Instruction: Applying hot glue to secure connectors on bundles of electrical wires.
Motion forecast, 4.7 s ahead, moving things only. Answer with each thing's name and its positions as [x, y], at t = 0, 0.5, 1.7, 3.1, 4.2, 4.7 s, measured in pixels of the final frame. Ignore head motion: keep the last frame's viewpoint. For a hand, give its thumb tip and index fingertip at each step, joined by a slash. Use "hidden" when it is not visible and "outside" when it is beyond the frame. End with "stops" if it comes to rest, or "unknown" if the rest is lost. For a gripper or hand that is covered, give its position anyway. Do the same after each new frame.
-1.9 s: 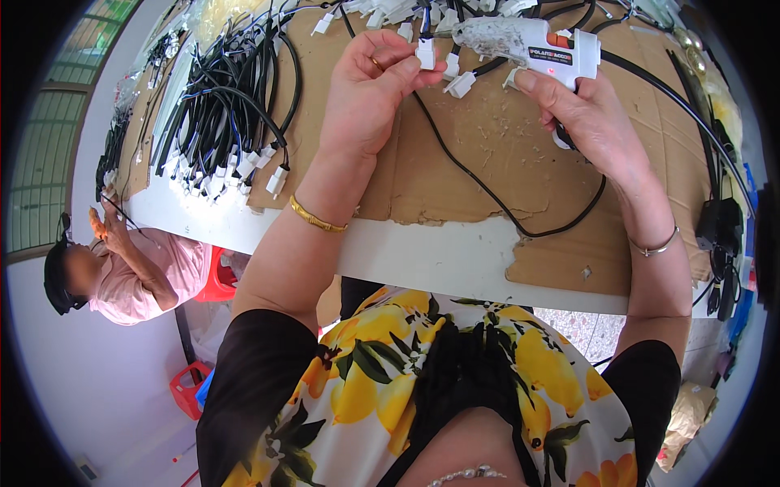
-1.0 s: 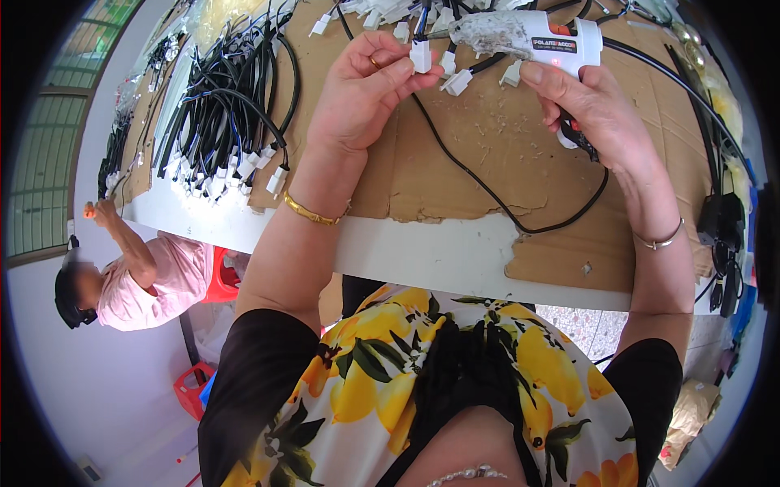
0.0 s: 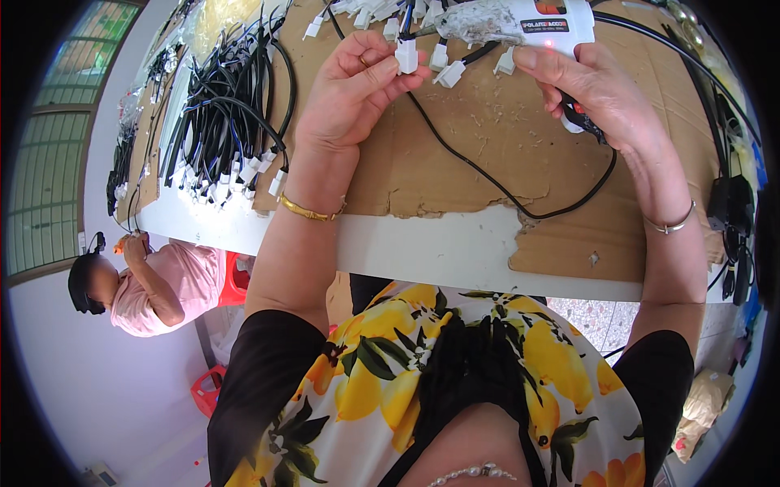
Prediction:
black cable with white connector: [407, 24] [408, 21] [406, 12] stops
left hand: [390, 60]/[388, 49] [389, 58]/[388, 43] [387, 56]/[381, 41] [408, 58]/[388, 29] [413, 66]/[390, 31] [412, 65]/[388, 29]
right hand: [520, 56]/[526, 73] [517, 55]/[538, 85] [527, 54]/[541, 74] [517, 61]/[527, 69] [513, 71]/[518, 67] [513, 68]/[517, 66]

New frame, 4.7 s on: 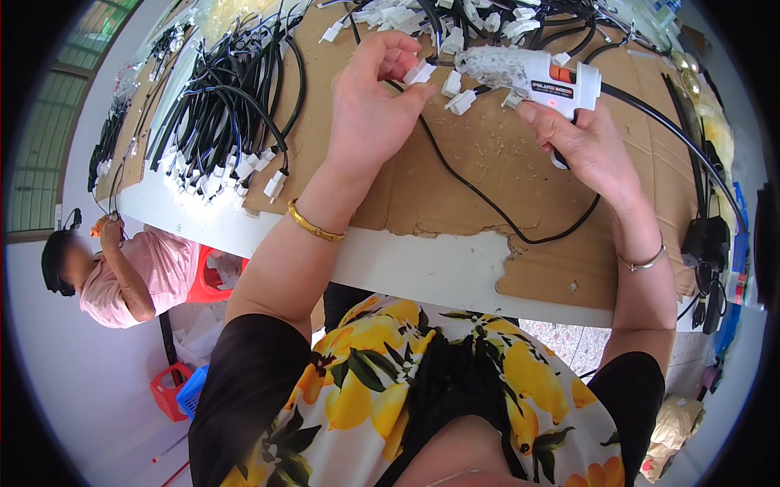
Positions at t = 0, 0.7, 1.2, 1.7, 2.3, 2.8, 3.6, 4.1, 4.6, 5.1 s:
white hot glue gun: [546, 79] [572, 66] [575, 59] [569, 86] [522, 124] [519, 123] [519, 112] [572, 95] [564, 82] [550, 90]
black cable with white connector: [436, 37] [428, 15] [411, 4] [391, 38] [390, 45] [401, 43] [404, 42] [365, 20] [215, 83] [168, 118]
left hand: [428, 86]/[414, 48] [416, 70]/[394, 43] [402, 55]/[392, 38] [363, 102]/[354, 76] [369, 109]/[355, 84] [376, 115]/[360, 87] [367, 107]/[361, 84] [358, 58]/[338, 39] unknown
right hand: [526, 107]/[528, 103] [543, 88]/[542, 104] [563, 72]/[549, 86] [550, 112]/[526, 115] [496, 171]/[493, 134] [493, 166]/[495, 132] [498, 159]/[500, 128] [533, 110]/[525, 111] [537, 97]/[527, 102] [530, 107]/[522, 109]

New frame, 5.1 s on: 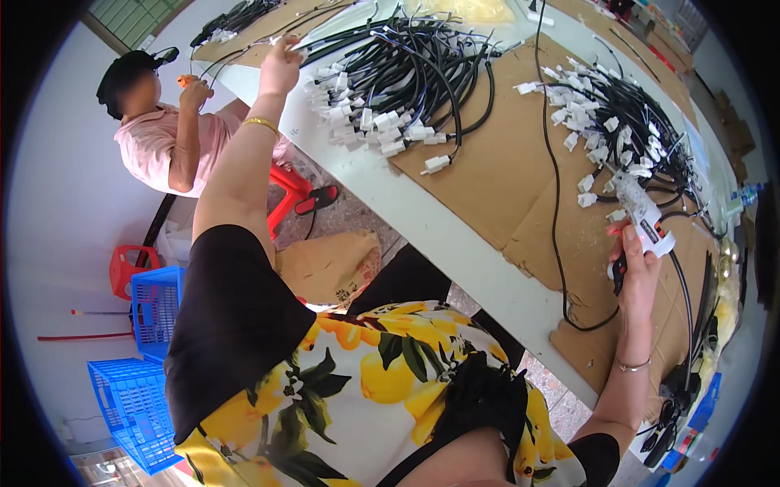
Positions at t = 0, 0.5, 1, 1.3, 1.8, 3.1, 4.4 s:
white hot glue gun: [645, 223] [641, 220] [635, 220] [628, 216] [623, 210] [664, 212] [683, 229]
left hand: [299, 55]/[297, 43] [296, 57]/[303, 41] [345, 33]/[331, 26] [337, 31]/[336, 22] [352, 24]/[354, 20] [616, 39]/[619, 39] unknown
right hand: [630, 226]/[621, 225] [628, 226]/[620, 221] [614, 228]/[607, 227] [612, 228]/[609, 217] [607, 222]/[605, 207] [654, 210]/[639, 211] [673, 216]/[661, 211]

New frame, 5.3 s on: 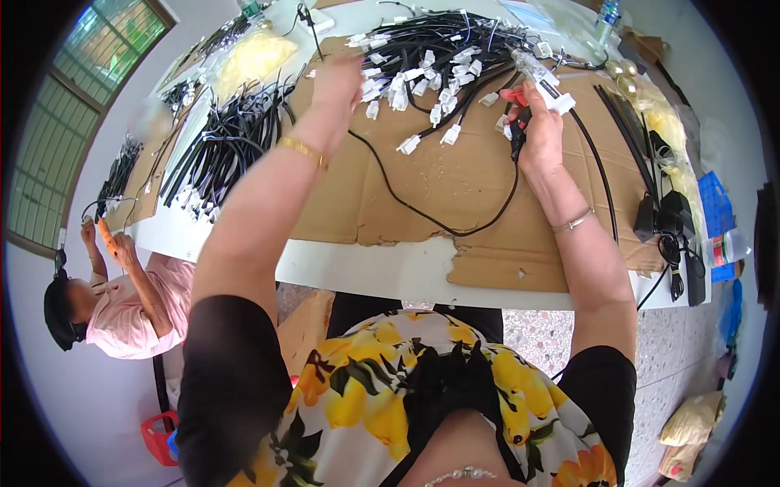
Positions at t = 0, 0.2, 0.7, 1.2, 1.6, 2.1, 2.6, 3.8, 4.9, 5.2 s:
white hot glue gun: [545, 88] [549, 87] [543, 83] [522, 81] [577, 70] [512, 120] [488, 133] [489, 154] stops
black cable with white connector: hidden hidden [399, 71] [415, 77] [404, 72] [410, 81] [407, 90] [416, 95] stops
left hand: [361, 60]/[367, 65] [365, 57]/[371, 64] [375, 75]/[385, 77] [401, 121]/[409, 107] [395, 123]/[402, 109] [406, 142]/[413, 124] [398, 138]/[400, 120] [403, 146]/[401, 140] stops
right hand: [527, 84]/[515, 89] [532, 83]/[521, 89] [528, 83]/[514, 93] [504, 89]/[487, 97] [562, 70]/[542, 72] [497, 145]/[491, 133] [477, 162]/[476, 152] [473, 182]/[473, 168] [469, 182]/[478, 176] [469, 182]/[478, 173]

